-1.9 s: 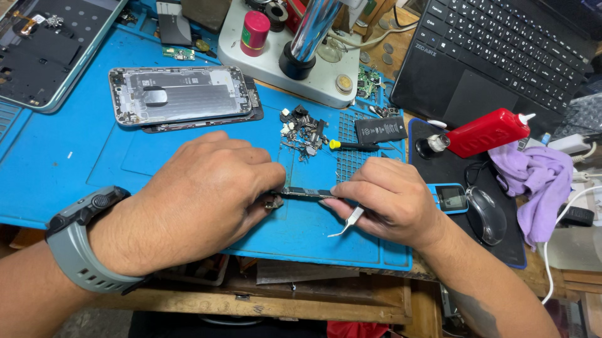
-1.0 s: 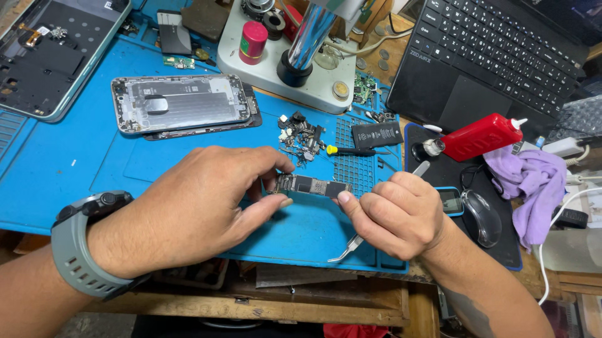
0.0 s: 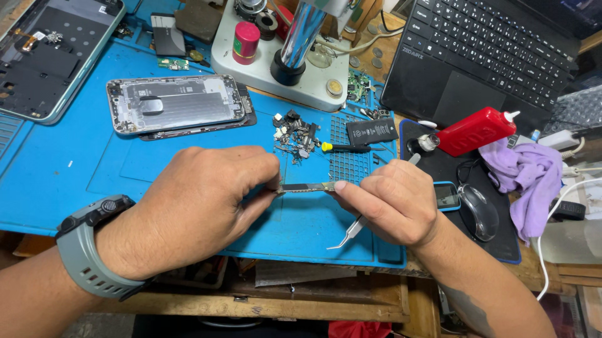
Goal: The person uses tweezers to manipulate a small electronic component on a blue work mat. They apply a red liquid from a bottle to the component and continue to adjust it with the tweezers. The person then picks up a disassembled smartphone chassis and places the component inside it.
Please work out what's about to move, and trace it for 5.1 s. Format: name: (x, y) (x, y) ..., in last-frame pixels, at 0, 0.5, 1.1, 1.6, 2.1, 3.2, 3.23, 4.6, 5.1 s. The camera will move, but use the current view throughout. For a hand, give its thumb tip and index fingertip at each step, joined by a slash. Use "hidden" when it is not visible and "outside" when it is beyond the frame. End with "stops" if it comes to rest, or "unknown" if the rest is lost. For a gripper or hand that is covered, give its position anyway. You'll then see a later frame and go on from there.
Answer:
small phone logic board: (307, 188) (306, 189) (311, 192) (315, 195) (316, 195) (315, 197) (314, 198) (316, 203) (317, 182)
curved metal tweezers: (356, 228) (355, 230) (349, 229) (352, 231) (352, 232) (340, 241) (337, 243) (369, 226) (367, 206)
left hand: (275, 200)/(268, 186) (274, 201)/(265, 190) (289, 215)/(280, 204) (295, 220)/(283, 209) (303, 220)/(286, 210) (302, 221)/(278, 220) (303, 221)/(278, 219) (288, 227)/(286, 221) (222, 160)/(194, 96)
right hand: (336, 188)/(340, 181) (339, 193)/(341, 184) (321, 193)/(333, 189) (323, 194)/(334, 188) (322, 197)/(332, 191) (326, 206)/(327, 199) (326, 206)/(327, 199) (328, 217)/(337, 198) (332, 200)/(342, 178)

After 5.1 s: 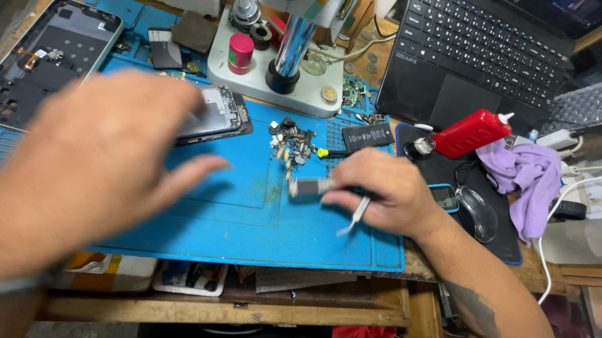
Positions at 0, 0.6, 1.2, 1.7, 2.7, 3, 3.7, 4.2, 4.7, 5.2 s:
small phone logic board: (310, 187) (325, 136) (374, 117) (348, 127) (312, 135) stops
curved metal tweezers: (360, 209) (371, 161) (423, 161) (398, 162) (390, 187) (388, 193) (381, 185) stops
silver phone chassis: (209, 113) (180, 107) (318, 141) (306, 128) stops
phone screen panel with metal backing: (212, 137) (212, 137) (212, 137) (212, 137) (234, 168) (285, 200) (279, 200) (272, 202) stops
black screwdriver with yellow cap: (339, 153) (339, 153) (339, 153) (339, 153) (339, 153) (339, 153) (339, 153) (360, 152) (376, 133) (367, 147)
left hand: (216, 168)/(187, 106) (173, 143)/(149, 85) (306, 163)/(309, 117) (270, 110)/(251, 47) (214, 202)/(216, 122) (261, 228)/(276, 172) (260, 232)/(288, 155) (255, 230)/(283, 155) (267, 229)/(287, 166) (268, 245)/(286, 173)
right hand: (326, 204)/(335, 182) (338, 153)/(353, 142) (385, 131)/(407, 123) (361, 145)/(380, 132) (458, 106)/(457, 102) (375, 202)/(383, 186) (359, 163)/(365, 149) (387, 162)/(370, 145) (381, 146)/(365, 135) (351, 166)/(361, 146)

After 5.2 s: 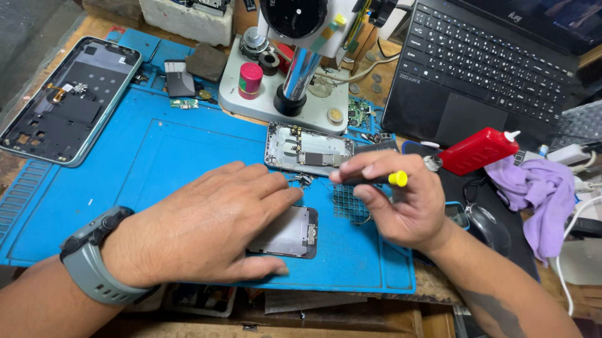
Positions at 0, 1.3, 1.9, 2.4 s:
black screwdriver with yellow cap: (374, 179) (344, 210) (332, 216) (346, 202)
left hand: (279, 271)/(296, 198) (279, 271)/(269, 221) (277, 270)/(265, 224) (274, 270)/(272, 214)
right hand: (360, 190)/(370, 170) (339, 229)/(356, 191) (326, 229)/(344, 199) (343, 213)/(369, 167)

